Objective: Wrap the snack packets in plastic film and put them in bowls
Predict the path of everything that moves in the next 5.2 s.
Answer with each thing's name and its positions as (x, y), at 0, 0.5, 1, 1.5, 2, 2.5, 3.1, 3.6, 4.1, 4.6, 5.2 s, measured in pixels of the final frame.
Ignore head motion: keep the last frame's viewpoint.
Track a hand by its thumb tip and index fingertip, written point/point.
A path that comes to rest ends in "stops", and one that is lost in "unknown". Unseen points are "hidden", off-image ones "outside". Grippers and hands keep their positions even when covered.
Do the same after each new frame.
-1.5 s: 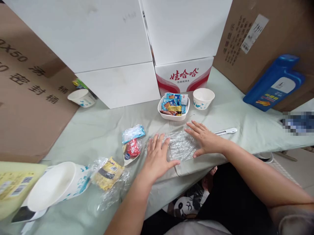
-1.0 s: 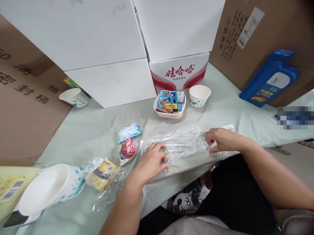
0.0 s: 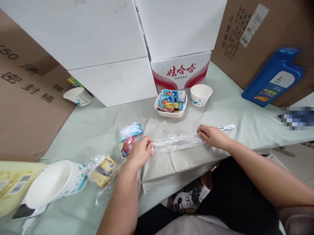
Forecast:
clear plastic film sheet: (176, 140) (174, 142) (176, 143) (185, 153) (181, 150) (179, 146) (181, 146) (183, 156) (182, 147) (187, 145) (189, 118)
left hand: (151, 143)/(152, 145) (151, 142)/(151, 143) (169, 147)/(168, 140) (189, 163)/(196, 158) (186, 153)/(179, 142) (178, 151)/(172, 140) (177, 148)/(178, 142) (180, 155)/(188, 153) (172, 151)/(179, 154) (183, 153)/(185, 152) (175, 148)/(178, 147)
right hand: (200, 133)/(198, 135) (195, 131)/(197, 130) (198, 137)/(198, 138) (207, 169)/(190, 147) (183, 141)/(181, 134) (178, 139)/(174, 133) (190, 148)/(184, 142) (191, 162)/(190, 166) (185, 140)/(185, 141) (192, 133)/(192, 131) (195, 122)/(190, 124)

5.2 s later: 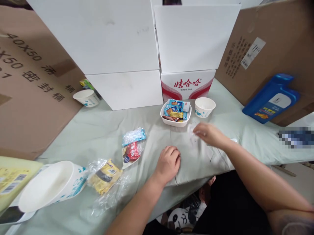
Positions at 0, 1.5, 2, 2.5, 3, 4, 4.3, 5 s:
clear plastic film sheet: (133, 135) (179, 144) (181, 142) (181, 143) (185, 151) (181, 143) (183, 146) (185, 151)
blue snack packets: (134, 136) (179, 145) (181, 143) (181, 143) (185, 152) (183, 143) (184, 147) (186, 152)
white utility knife: (233, 140) (233, 140) (197, 140) (209, 135) (218, 138) stops
left hand: (178, 157)/(180, 157) (177, 155)/(180, 149) (179, 157)/(182, 152) (176, 155)/(180, 149) (179, 156)/(181, 150) (174, 153)/(177, 148) (172, 152)/(175, 146) (171, 152)/(174, 152)
right hand: (198, 133)/(193, 134) (196, 150)/(190, 150) (198, 142)/(195, 139) (204, 137)/(202, 132) (193, 146)/(188, 147) (190, 150)/(186, 141) (192, 146)/(192, 146) (195, 145)/(192, 145)

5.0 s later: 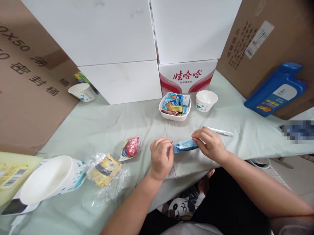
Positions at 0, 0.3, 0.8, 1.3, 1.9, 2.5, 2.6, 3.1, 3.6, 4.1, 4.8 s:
clear plastic film sheet: (184, 145) (178, 142) (184, 148) (192, 144) (181, 153) (181, 150) (184, 149) (185, 146) (187, 147) (187, 146) (181, 145)
blue snack packets: (185, 146) (183, 145) (184, 151) (186, 150) (183, 152) (184, 152) (184, 151) (184, 152) (195, 104) (171, 104) (174, 108)
left hand: (170, 146)/(173, 146) (181, 153)/(185, 145) (166, 146)/(170, 144) (181, 151)/(182, 143) (179, 181)/(176, 183) (180, 158)/(176, 142) (180, 157)/(175, 142) (180, 157)/(181, 142) (184, 164)/(184, 151) (183, 163)/(183, 154) (177, 165)/(176, 154)
right hand: (195, 139)/(192, 139) (190, 150)/(189, 151) (194, 135)/(193, 136) (199, 123)/(199, 124) (190, 140)/(187, 134) (199, 158)/(191, 144) (209, 153)/(202, 148) (186, 160)/(180, 141) (194, 109)/(196, 105) (169, 107)/(169, 103) (199, 166)/(190, 148)

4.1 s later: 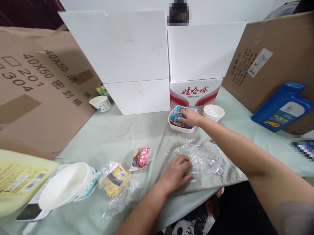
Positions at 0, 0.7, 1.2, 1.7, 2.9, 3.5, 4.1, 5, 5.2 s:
clear plastic film sheet: (196, 159) (190, 157) (194, 170) (195, 158) (196, 163) (201, 161) (202, 166) (195, 166) (188, 165)
left hand: (192, 177)/(192, 168) (187, 179)/(185, 166) (172, 179)/(169, 180) (174, 156)/(171, 149) (179, 160)/(180, 156) (189, 170)/(192, 162) (189, 170)/(191, 161) (187, 171)/(189, 160) (165, 158)/(168, 153)
right hand: (179, 119)/(178, 116) (209, 182)/(200, 161) (216, 175)/(217, 178) (215, 153)/(215, 156) (214, 153)/(215, 153) (224, 163)/(229, 166) (229, 175)/(223, 169) (202, 182)/(199, 157) (210, 178)/(205, 155)

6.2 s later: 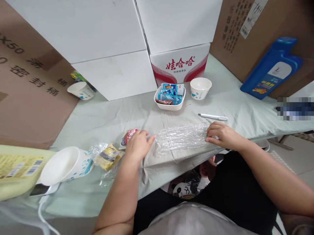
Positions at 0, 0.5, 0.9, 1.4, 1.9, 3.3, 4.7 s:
clear plastic film sheet: (181, 138) (175, 137) (175, 136) (177, 136) (176, 136) (176, 138) (186, 132)
left hand: (155, 137)/(151, 138) (154, 129)/(150, 130) (155, 129)/(150, 131) (157, 130)/(154, 130) (155, 131)/(156, 127) (148, 131)/(150, 123) (169, 140)/(169, 136)
right hand: (206, 140)/(207, 140) (196, 137)/(191, 130) (197, 138)/(191, 130) (197, 138)/(192, 130) (197, 138)/(192, 130) (197, 138)/(192, 130) (207, 137)/(202, 130)

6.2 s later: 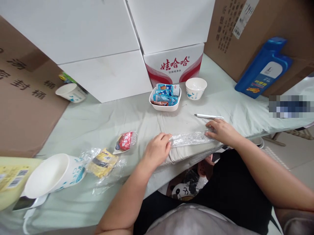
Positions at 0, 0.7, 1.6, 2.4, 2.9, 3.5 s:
clear plastic film sheet: (189, 138) (192, 153) (183, 141) (181, 142) (184, 145) (181, 141)
left hand: (165, 141)/(169, 135) (192, 162)/(202, 151) (192, 160)/(194, 151) (178, 144)/(178, 144) (183, 148)/(185, 141) (174, 145)/(180, 132)
right hand: (206, 132)/(206, 127) (216, 163)/(201, 161) (179, 132)/(179, 132) (186, 126)/(186, 123) (191, 156)/(187, 158) (179, 133)/(181, 133)

